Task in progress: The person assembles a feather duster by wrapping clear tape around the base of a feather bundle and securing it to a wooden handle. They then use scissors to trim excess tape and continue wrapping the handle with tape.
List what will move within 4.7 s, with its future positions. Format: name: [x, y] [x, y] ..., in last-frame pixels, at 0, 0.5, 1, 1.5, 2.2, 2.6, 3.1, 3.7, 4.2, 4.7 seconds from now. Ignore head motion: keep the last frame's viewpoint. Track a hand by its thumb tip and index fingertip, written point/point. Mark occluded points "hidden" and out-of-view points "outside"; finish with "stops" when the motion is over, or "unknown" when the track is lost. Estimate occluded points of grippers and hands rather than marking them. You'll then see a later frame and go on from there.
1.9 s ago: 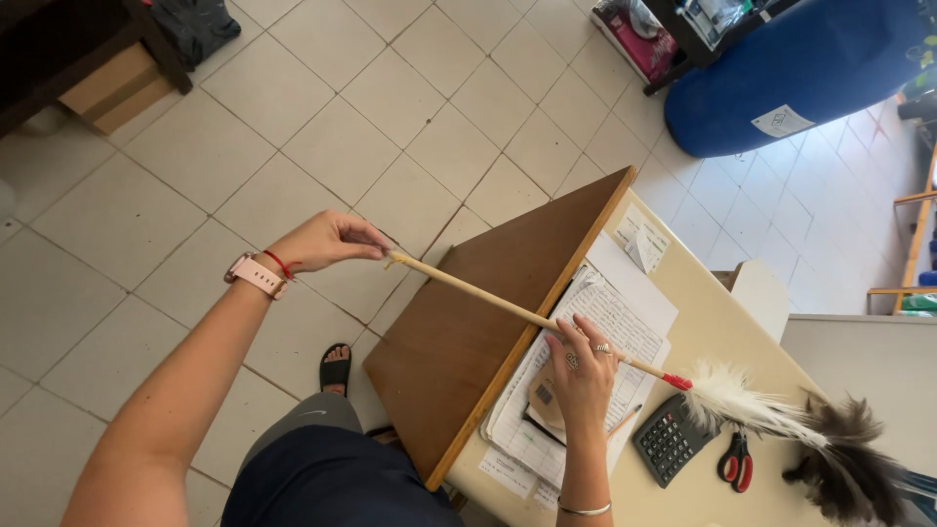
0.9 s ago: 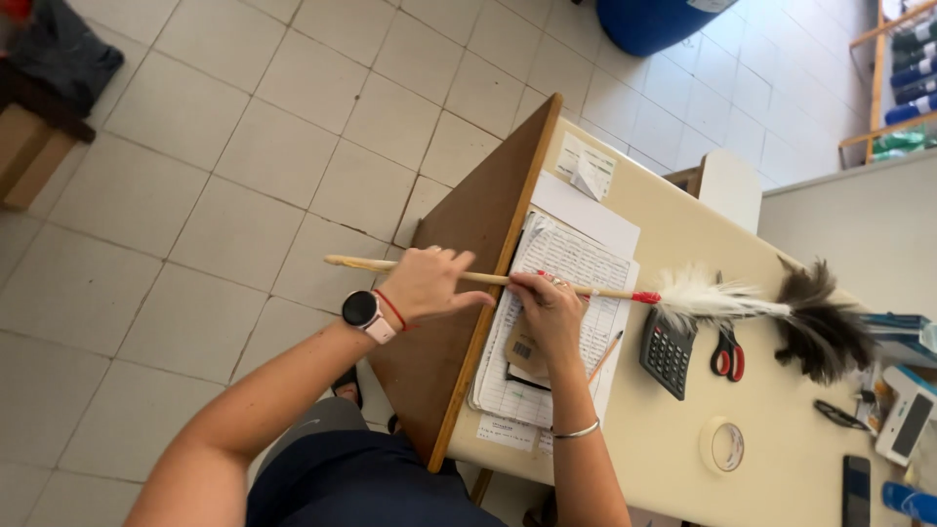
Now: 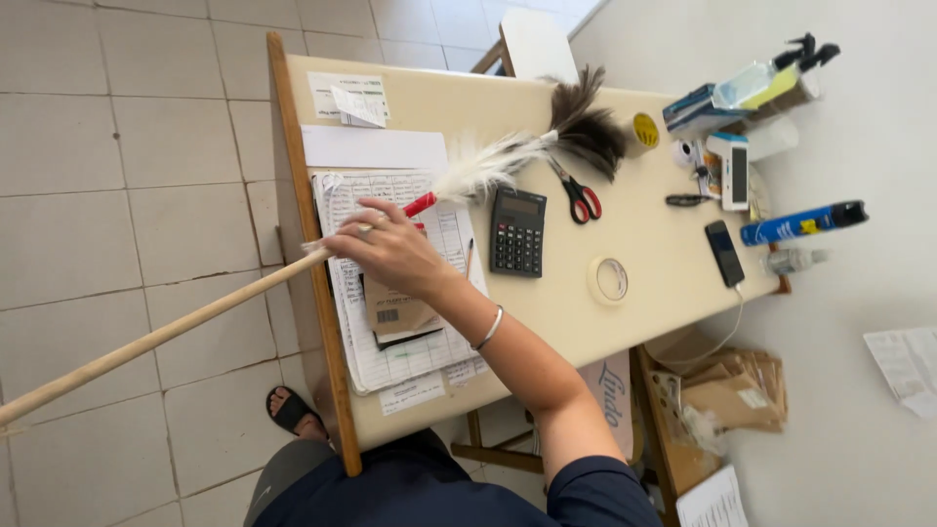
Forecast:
feather duster with red collar: [419, 205] [418, 213] [360, 245] [367, 265] [388, 289] [392, 288] [393, 282] [398, 280] [387, 269] [400, 282]
right hand: [332, 254]/[323, 245] [417, 217]/[416, 199] [423, 230]/[415, 212] [452, 173]/[446, 138] [412, 248]/[382, 233] [418, 232]/[398, 215] [425, 226]/[394, 208] [426, 219]/[391, 207] [432, 201]/[399, 176] [441, 242]/[420, 218]

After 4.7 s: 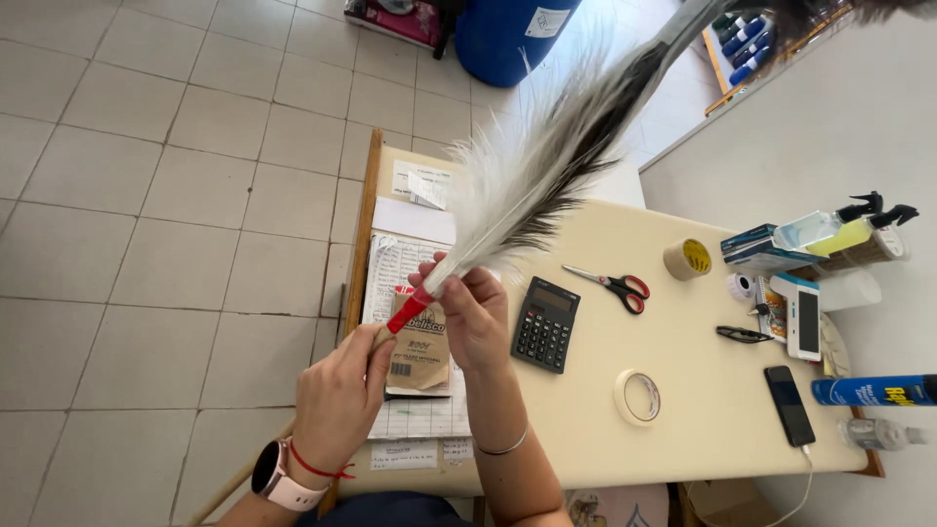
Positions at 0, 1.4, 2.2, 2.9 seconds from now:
feather duster with red collar: [408, 310] [414, 318] [403, 329] [261, 334]
left hand: [390, 345]/[384, 341] [393, 355]/[393, 348] [381, 360]/[392, 373] [249, 368]/[271, 367]
right hand: [450, 282]/[440, 260] [493, 255]/[472, 244] [487, 254]/[481, 247] [481, 332]/[464, 322]

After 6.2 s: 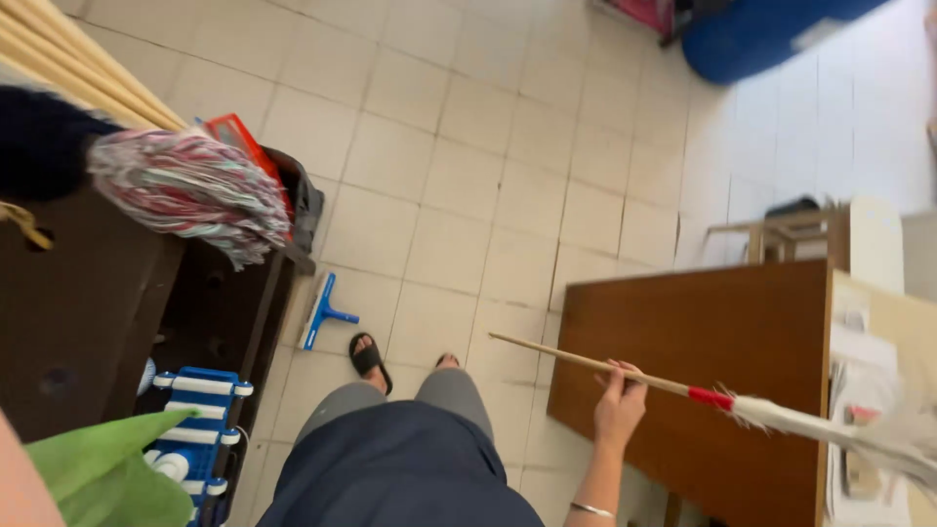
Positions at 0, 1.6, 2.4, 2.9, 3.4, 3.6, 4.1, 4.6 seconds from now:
feather duster with red collar: [710, 398] [919, 418] [871, 405] [858, 391] stops
orange pencil: [912, 504] [912, 504] [912, 504] [921, 500] [933, 458] stops
right hand: [618, 372]/[618, 369] [891, 487]/[907, 469] [857, 526]/[866, 484] [912, 517]/[910, 510] outside outside outside outside

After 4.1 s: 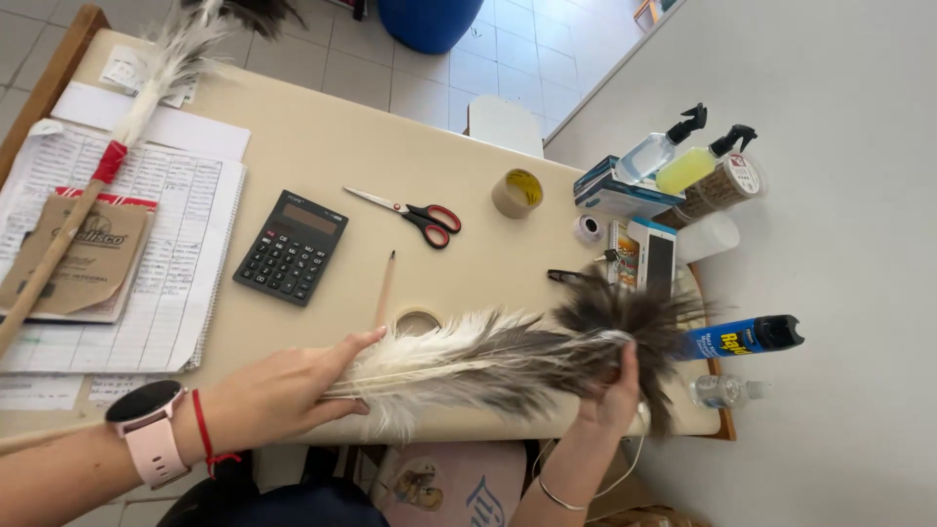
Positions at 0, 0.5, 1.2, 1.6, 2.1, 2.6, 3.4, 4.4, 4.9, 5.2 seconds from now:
feather duster with grey collar: [315, 392] [262, 231] [197, 161] stops
red and black scissors: [410, 214] [410, 214] [410, 214] [410, 214] [410, 214] [410, 214] [410, 214] [409, 270] [324, 350] [313, 329]
piece of clear tape: [615, 340] [553, 415] [325, 286] [266, 261] [297, 277] [286, 279] [306, 267] [168, 218] [193, 238] [205, 242]
left hand: [366, 408]/[383, 331] [306, 240]/[309, 189] [317, 297]/[309, 288] [262, 265]/[263, 261] [268, 279]/[277, 254] [241, 267]/[270, 250] [283, 285]/[288, 274] [194, 232]/[168, 156] [225, 263]/[207, 164] [225, 265]/[203, 149]
right hand: [630, 343]/[614, 336] [578, 422]/[572, 422] [344, 307]/[342, 304] [341, 284]/[336, 287] [323, 287]/[327, 290] [322, 272]/[316, 264] [344, 250]/[351, 256] [397, 316]/[402, 299] [383, 386]/[324, 411] [374, 377]/[287, 368]

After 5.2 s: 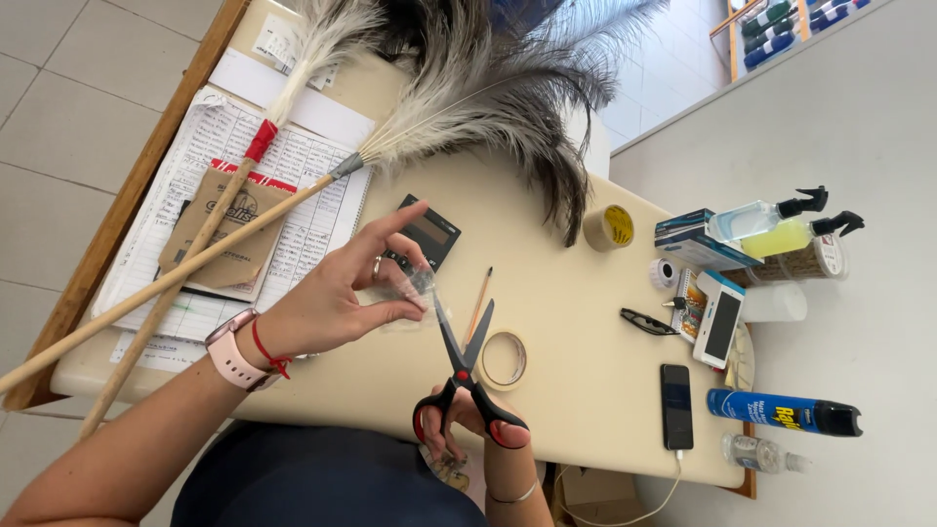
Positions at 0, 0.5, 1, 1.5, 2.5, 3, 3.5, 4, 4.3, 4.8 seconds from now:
red and black scissors: [463, 376] [448, 370] [441, 350] [511, 328] [512, 325] [455, 378] [458, 370] [447, 371] [480, 367] [563, 314]
piece of clear tape: [410, 297] [408, 300] [390, 320] [403, 324] [406, 324] [412, 314] [410, 317] [405, 354] [402, 349] [381, 321]
left hand: [419, 319]/[426, 209] [421, 332]/[440, 299] [420, 326]/[422, 327] [420, 332]/[426, 325] [413, 340]/[446, 312] [412, 345]/[453, 313] [414, 349]/[447, 315] [437, 364]/[442, 357] [414, 354]/[421, 349] [368, 345]/[383, 320]
right hand: [520, 437]/[431, 406] [515, 434]/[424, 410] [495, 413]/[436, 399] [504, 403]/[455, 369] [466, 363]/[481, 343] [448, 450]/[458, 412] [453, 431]/[471, 410] [470, 439]/[439, 420] [478, 431]/[461, 417] [563, 348]/[579, 339]

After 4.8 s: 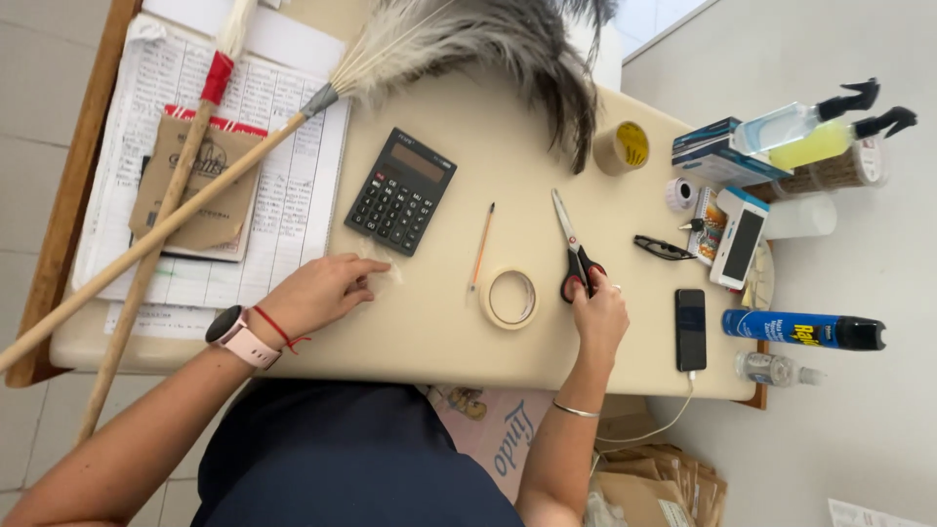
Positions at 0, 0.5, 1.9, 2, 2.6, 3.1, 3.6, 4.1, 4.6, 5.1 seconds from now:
roll of cream masking tape: [508, 297] [508, 297] [510, 294] [494, 327] [469, 356] [481, 334] [467, 330] [454, 325] [463, 312] [487, 312]
piece of clear tape: [381, 272] [363, 265] [382, 254] stops
left hand: [370, 297]/[384, 271] [365, 306]/[375, 263] [446, 311]/[458, 283] [458, 308]/[465, 282] [477, 360]/[470, 305] [465, 371]/[476, 344] [448, 364]/[447, 352] [429, 338]/[438, 333] [428, 332]/[418, 326] [447, 319]/[443, 321]
right hand: [576, 283]/[592, 272] [438, 147]/[461, 131] [491, 329]/[498, 323] [480, 369]/[485, 359] [444, 426]/[458, 361] [445, 378]/[461, 346] [428, 370]/[442, 338] [420, 363]/[432, 329] [435, 345]/[442, 322] [459, 327]/[466, 320]

